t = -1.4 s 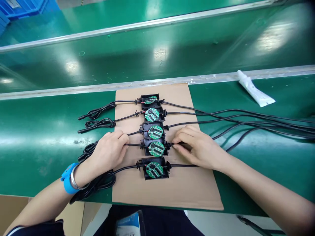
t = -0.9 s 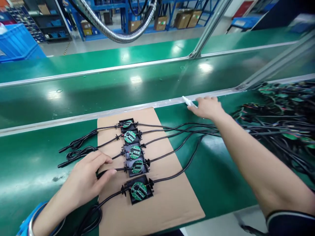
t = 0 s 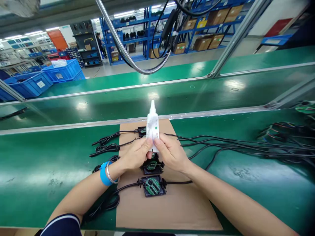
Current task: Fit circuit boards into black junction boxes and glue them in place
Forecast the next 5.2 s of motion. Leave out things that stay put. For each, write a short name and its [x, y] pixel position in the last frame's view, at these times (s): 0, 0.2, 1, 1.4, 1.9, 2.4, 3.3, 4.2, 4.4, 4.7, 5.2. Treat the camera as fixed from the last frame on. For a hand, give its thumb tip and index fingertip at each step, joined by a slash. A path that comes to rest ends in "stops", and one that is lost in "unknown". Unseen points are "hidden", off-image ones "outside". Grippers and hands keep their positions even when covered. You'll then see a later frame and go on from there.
white glue tube: [153, 128] [151, 131] [156, 111] [139, 112] [137, 115] [139, 114] [143, 112] [148, 110] [151, 120] [144, 126] [149, 130]
left hand: [153, 137]/[150, 153] [154, 141]/[150, 157] [150, 142]/[154, 149] [156, 151]/[152, 139] [157, 152]/[152, 140] [157, 151]/[152, 140] [156, 151]/[152, 140] [151, 157]/[150, 148] [149, 162]/[150, 155] [150, 164]/[150, 155] [151, 164]/[150, 156]
right hand: [154, 138]/[156, 148] [153, 139]/[157, 148] [148, 116]/[144, 117] [135, 100]/[138, 109] [133, 103]/[137, 112] [133, 102]/[138, 112] [137, 101]/[142, 110] [141, 101]/[147, 108] [144, 108]/[151, 119] [141, 118]/[146, 129] [144, 121]/[150, 133]

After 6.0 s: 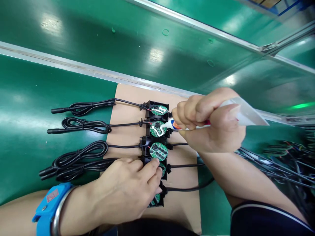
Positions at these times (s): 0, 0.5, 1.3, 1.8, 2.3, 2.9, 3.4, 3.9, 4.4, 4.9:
white glue tube: [207, 122] [189, 147] [215, 157] [201, 144] [237, 168] [180, 193] [208, 204] [195, 187] hidden hidden
left hand: [158, 190]/[162, 170] [158, 196]/[166, 173] [154, 194]/[165, 173] [155, 204]/[166, 189] [148, 213]/[163, 196] [150, 215]/[161, 196] [147, 214]/[160, 197] [149, 214]/[158, 199] outside/[153, 231] outside/[150, 229]
right hand: [231, 104]/[205, 124] [213, 123]/[192, 147] [236, 137]/[210, 159] [215, 124]/[201, 146] unknown

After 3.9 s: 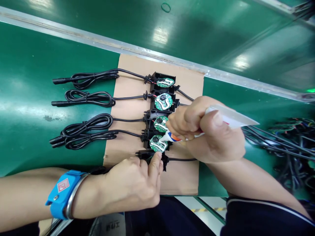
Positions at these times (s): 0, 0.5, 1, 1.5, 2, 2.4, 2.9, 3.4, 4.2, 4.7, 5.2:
white glue tube: [201, 128] [282, 173] [204, 185] [216, 198] [219, 189] [211, 188] outside [255, 217] [272, 123] [277, 99] [277, 99]
round green circuit board with cables: [155, 164] [155, 164] [155, 164] [155, 164] [155, 164] [155, 164] [155, 164] [153, 162] [151, 158] [154, 154] [154, 161]
left hand: [151, 175]/[159, 164] [137, 204]/[154, 187] [143, 193]/[151, 186] [142, 189]/[151, 184] [141, 188]/[151, 183] [141, 187]/[150, 181] [142, 196]/[156, 193] [275, 226]/[231, 199] [125, 166]/[134, 158] [137, 170]/[139, 163] [139, 171]/[138, 168]

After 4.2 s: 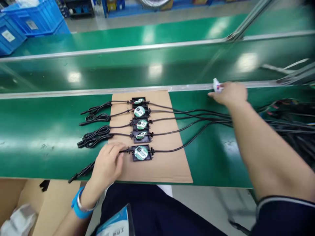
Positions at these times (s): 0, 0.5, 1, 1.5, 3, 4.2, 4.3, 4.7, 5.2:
white glue tube: [202, 110] [223, 94] stops
left hand: [120, 154]/[125, 148] [128, 156]/[129, 153] [131, 159]/[131, 159] [131, 158]/[133, 156] [139, 161]/[144, 158] [141, 161]/[150, 152] [142, 162]/[150, 151] [142, 163]/[151, 152] [128, 137]/[128, 139]

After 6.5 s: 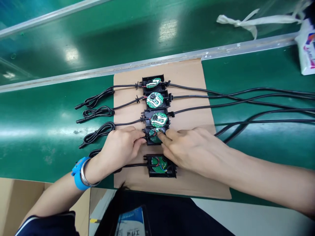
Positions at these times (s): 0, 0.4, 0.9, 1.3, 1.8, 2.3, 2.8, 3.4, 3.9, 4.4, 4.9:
round green circuit board with cables: [156, 136] [155, 136] [158, 135] [158, 135] [159, 134] [157, 135] [154, 133] [156, 145] stops
left hand: [142, 139]/[144, 137] [139, 137]/[141, 140] [152, 147]/[158, 143] [153, 146]/[157, 144] [153, 144]/[168, 136] [145, 144]/[155, 137] [139, 136]/[142, 137] [134, 134]/[142, 131] [135, 124]/[137, 126] [138, 120]/[138, 123] [136, 121]/[139, 122]
right hand: [169, 143]/[165, 142] [167, 143]/[169, 146] [177, 146]/[171, 139] [176, 140]/[177, 146] [177, 138]/[184, 149] [179, 135]/[178, 134] [152, 152]/[147, 134] [171, 137]/[164, 133] [191, 126]/[183, 127] [173, 120]/[174, 123] [164, 125]/[161, 125]

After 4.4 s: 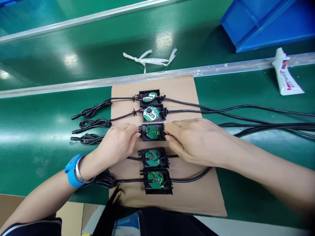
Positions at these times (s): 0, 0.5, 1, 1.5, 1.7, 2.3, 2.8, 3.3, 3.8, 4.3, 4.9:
round green circuit board with cables: [153, 132] [151, 131] [151, 130] [153, 135] [154, 135] [155, 132] [154, 132] [154, 131] [153, 131] [151, 143] [151, 143]
left hand: [136, 133]/[135, 135] [134, 133]/[137, 134] [137, 129]/[133, 137] [140, 135]/[142, 132] [148, 143]/[151, 140] [145, 141]/[153, 142] [146, 144]/[159, 134] [148, 145]/[157, 142] [149, 145]/[160, 140] [141, 134]/[151, 129] [132, 114]/[133, 115]
right hand: [169, 135]/[171, 138] [161, 139]/[158, 137] [160, 139]/[155, 136] [161, 145]/[156, 141] [170, 147]/[162, 138] [175, 134]/[177, 140] [173, 136]/[178, 143] [171, 136]/[170, 142] [171, 133]/[166, 137] [173, 125]/[167, 126] [180, 116]/[176, 117]

